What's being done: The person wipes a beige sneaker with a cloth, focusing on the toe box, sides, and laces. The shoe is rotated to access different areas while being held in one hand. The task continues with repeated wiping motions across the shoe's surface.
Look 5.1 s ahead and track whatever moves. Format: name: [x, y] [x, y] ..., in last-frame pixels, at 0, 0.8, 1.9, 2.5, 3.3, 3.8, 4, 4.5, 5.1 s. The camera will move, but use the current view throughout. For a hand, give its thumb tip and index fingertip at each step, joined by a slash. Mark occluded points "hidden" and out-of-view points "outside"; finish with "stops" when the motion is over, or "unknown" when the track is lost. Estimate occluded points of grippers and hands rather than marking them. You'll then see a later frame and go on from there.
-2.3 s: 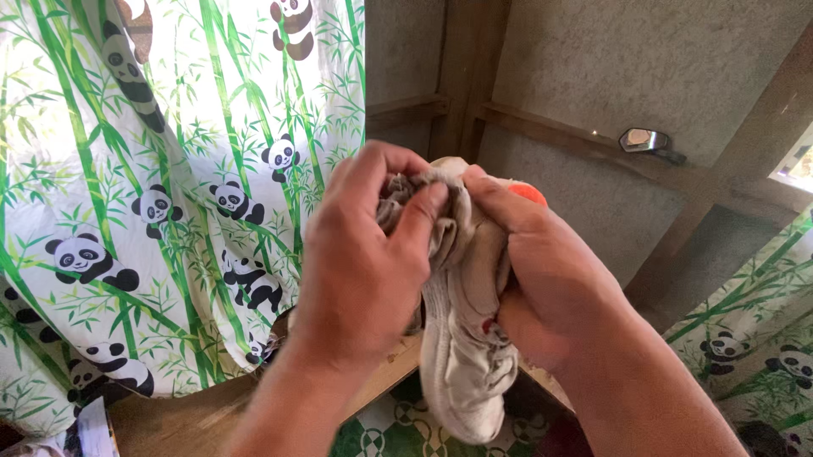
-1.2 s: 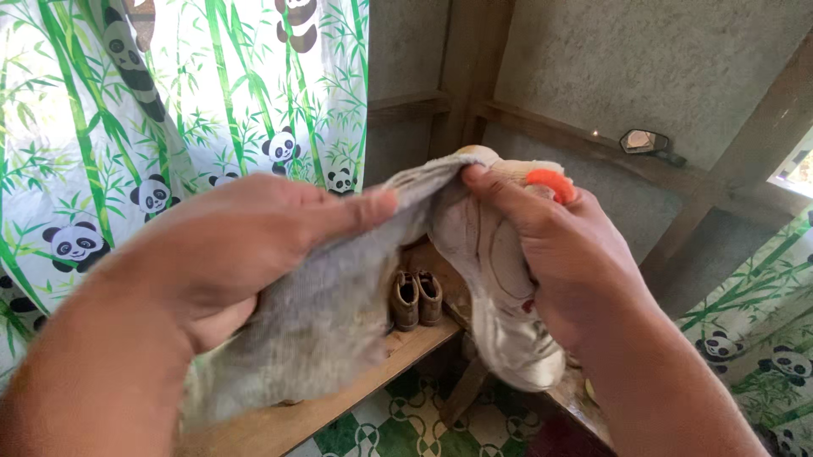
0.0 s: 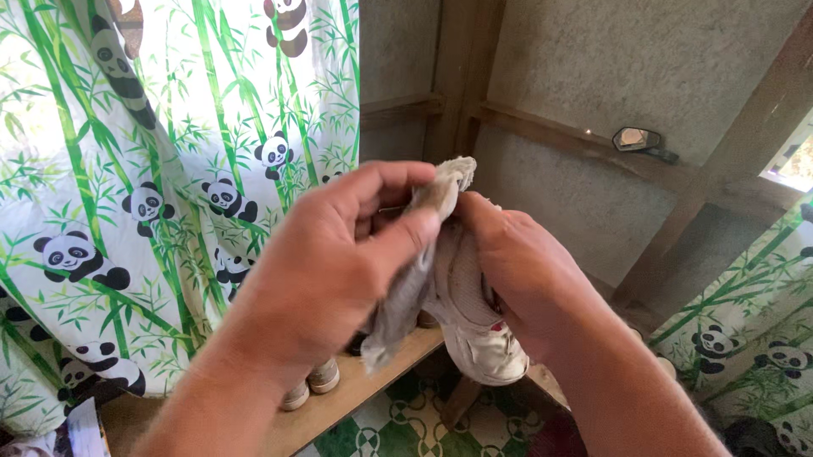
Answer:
beige sneaker with orange heel loop: [473, 302] [471, 312] [473, 320] [463, 320] [472, 317] [478, 319] [475, 324] [480, 327] [482, 326]
grey cloth rag: [409, 273] [317, 242] [330, 271] [284, 207] [348, 246] [387, 274] [400, 280] [417, 264] [423, 263]
left hand: [428, 222]/[441, 200] [314, 195]/[317, 182] [321, 230]/[337, 236] [332, 197]/[316, 194] [303, 168]/[324, 161] [408, 221]/[384, 170] [405, 212]/[417, 198] [441, 220]/[447, 177] [419, 171]/[428, 198]
right hand: [462, 194]/[430, 229] [452, 200]/[442, 239] [475, 199]/[452, 246] [464, 184]/[436, 242] [464, 182]/[441, 253] [472, 167]/[435, 220] [449, 184]/[433, 225] [472, 168]/[438, 197] [455, 177]/[436, 207]

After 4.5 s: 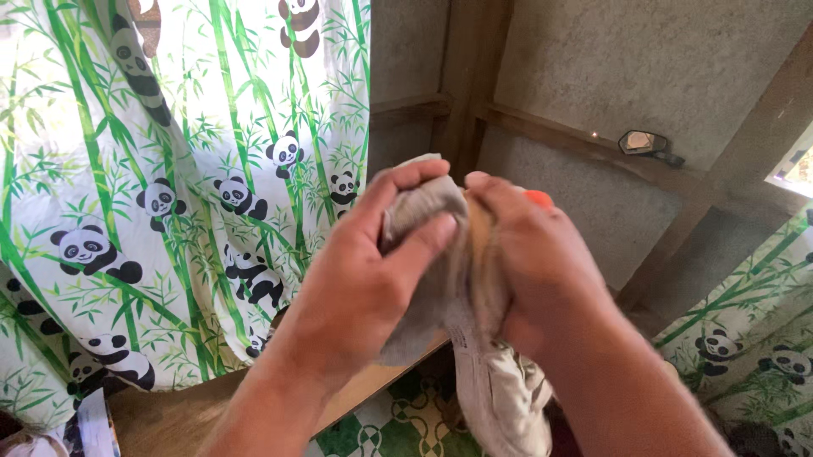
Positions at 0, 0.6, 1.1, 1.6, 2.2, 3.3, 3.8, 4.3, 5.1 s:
beige sneaker with orange heel loop: [488, 328] [490, 327] [489, 319] [498, 313] [492, 306] [480, 313] [476, 318] [490, 318] [496, 319]
grey cloth rag: [427, 264] [432, 263] [430, 263] [435, 260] [428, 237] [416, 214] [404, 240] [428, 253] [426, 204]
left hand: [452, 220]/[457, 178] [430, 171]/[437, 198] [442, 173]/[452, 166] [464, 195]/[458, 176] [424, 162]/[427, 183] [455, 216]/[430, 154] [427, 159]/[435, 150] [469, 204]/[443, 177] [486, 208]/[445, 175]
right hand: [482, 170]/[447, 197] [466, 178]/[445, 208] [466, 172]/[439, 196] [477, 147]/[448, 182] [474, 169]/[448, 189] [475, 152]/[420, 175] [456, 169]/[397, 199] [480, 139]/[422, 182] [502, 105]/[423, 176]

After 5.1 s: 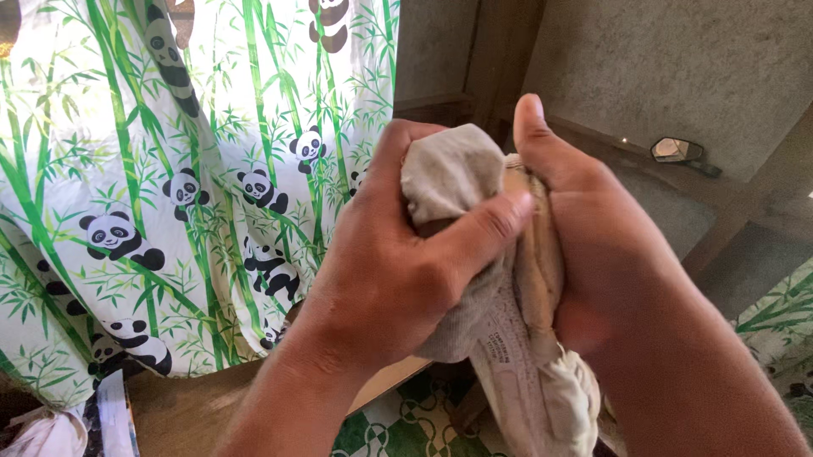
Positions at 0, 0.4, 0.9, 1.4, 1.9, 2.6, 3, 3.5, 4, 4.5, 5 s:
beige sneaker with orange heel loop: [521, 324] [514, 316] [478, 304] [484, 302] [477, 323] [489, 309] [457, 321] [470, 296] [433, 319] [452, 323] [474, 308]
grey cloth rag: [455, 203] [430, 219] [410, 199] [429, 191] [445, 232] [439, 218] [440, 220] [419, 214] [418, 209] [417, 228] [425, 221]
left hand: [518, 209]/[474, 175] [447, 148]/[444, 156] [421, 122]/[421, 159] [428, 134]/[438, 100] [456, 178]/[434, 133] [464, 217]/[420, 129] [434, 145]/[416, 126] [439, 181]/[405, 98] [425, 145]/[394, 133] [439, 180]/[420, 126] [455, 174]/[427, 129]
right hand: [535, 105]/[450, 175] [510, 155]/[441, 206] [485, 139]/[415, 217] [500, 97]/[433, 137] [487, 141]/[435, 185] [515, 114]/[449, 159] [476, 143]/[425, 201] [495, 106]/[429, 157] [456, 165]/[412, 216] [465, 152]/[425, 208] [489, 133]/[450, 195]

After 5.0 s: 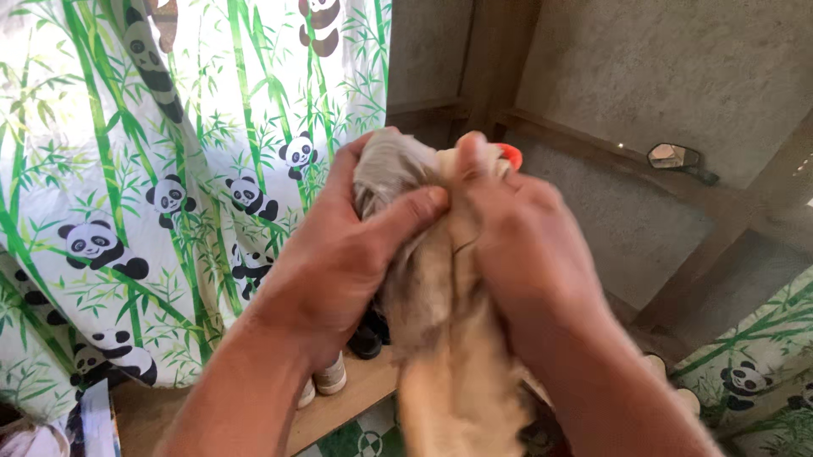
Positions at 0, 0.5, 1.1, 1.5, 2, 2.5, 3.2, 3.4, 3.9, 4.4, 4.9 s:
beige sneaker with orange heel loop: [460, 324] [447, 353] [434, 361] [479, 325] [446, 322] [457, 328] [450, 319] [448, 323] [499, 332] [466, 317] [465, 320]
grey cloth rag: [409, 235] [415, 246] [425, 243] [438, 218] [431, 194] [443, 218] [431, 215] [414, 188] [489, 214] [434, 165] [433, 216]
left hand: [438, 189]/[414, 139] [410, 176]/[405, 176] [409, 139]/[390, 172] [447, 199]/[428, 155] [419, 129]/[407, 131] [443, 151]/[424, 152] [427, 158]/[416, 123] [424, 95]/[408, 61] [501, 222]/[516, 154] [457, 152]/[444, 82] [455, 126]/[433, 113]
right hand: [476, 143]/[438, 206] [446, 186]/[409, 230] [454, 155]/[410, 222] [526, 103]/[462, 158] [485, 136]/[421, 186] [512, 151]/[442, 195] [502, 125]/[446, 166] [440, 164]/[415, 235] [550, 131]/[482, 163] [487, 118]/[441, 177] [512, 127]/[460, 184]

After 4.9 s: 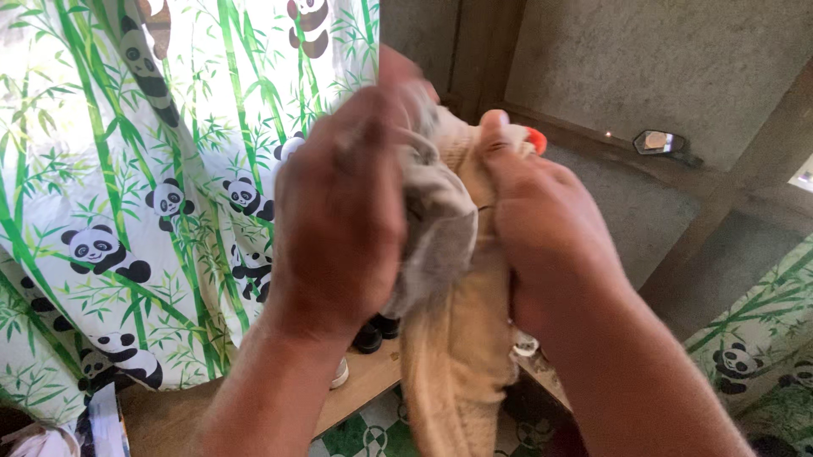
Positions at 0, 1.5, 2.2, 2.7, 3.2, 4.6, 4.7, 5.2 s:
beige sneaker with orange heel loop: [465, 305] [448, 331] [448, 327] [464, 308] [480, 306] [465, 363] [464, 364] [462, 322]
grey cloth rag: [429, 203] [418, 220] [412, 224] [416, 212] [430, 203] [427, 228] [441, 225] [403, 249]
left hand: [447, 115]/[426, 104] [410, 129]/[431, 165] [396, 143]/[416, 178] [408, 144]/[409, 153] [440, 186]/[442, 176] [420, 142]/[441, 156] [448, 180]/[443, 171] [404, 122]/[369, 136]
right hand: [503, 116]/[455, 174] [461, 129]/[410, 169] [459, 152]/[410, 199] [478, 113]/[424, 159] [507, 104]/[438, 139] [467, 130]/[423, 183] [498, 115]/[440, 157] [449, 153]/[410, 206]

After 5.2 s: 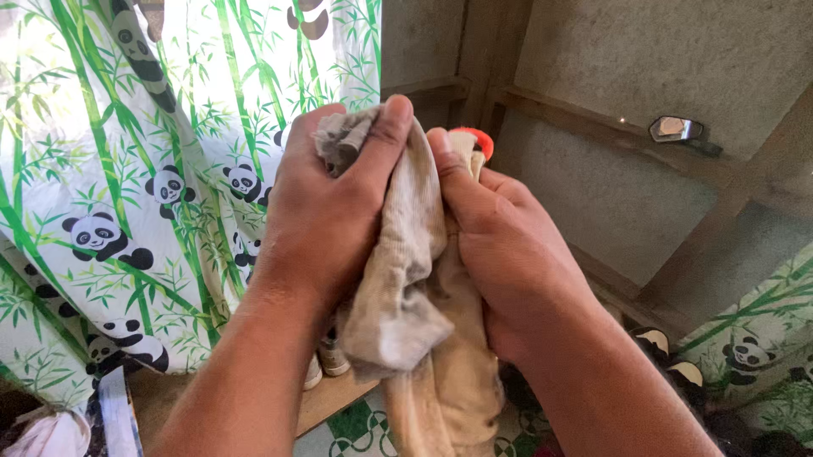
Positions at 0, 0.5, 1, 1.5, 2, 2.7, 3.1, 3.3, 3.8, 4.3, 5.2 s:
beige sneaker with orange heel loop: [460, 317] [461, 309] [471, 274] [457, 296] [458, 297] [437, 304] [455, 297] [454, 305] [449, 306] [465, 277] [469, 294]
grey cloth rag: [400, 241] [404, 246] [414, 255] [408, 262] [406, 263] [386, 251] [407, 282] [405, 269] [389, 258] [414, 250] [400, 238]
left hand: [399, 108]/[365, 123] [407, 148]/[407, 150] [431, 193]/[433, 184] [404, 168]/[363, 167] [400, 179]/[375, 172] [397, 132]/[334, 117] [410, 203]/[394, 189] [393, 177]/[353, 172] [374, 117]/[351, 124] [422, 168]/[378, 109] [403, 138]/[404, 119]
right hand: [448, 141]/[407, 197] [454, 129]/[405, 172] [492, 111]/[428, 140] [423, 155]/[402, 183] [421, 160]/[393, 174] [431, 166]/[398, 179] [448, 163]/[408, 180] [429, 169]/[399, 176] [413, 163]/[383, 182] [451, 136]/[413, 156] [452, 126]/[407, 173]

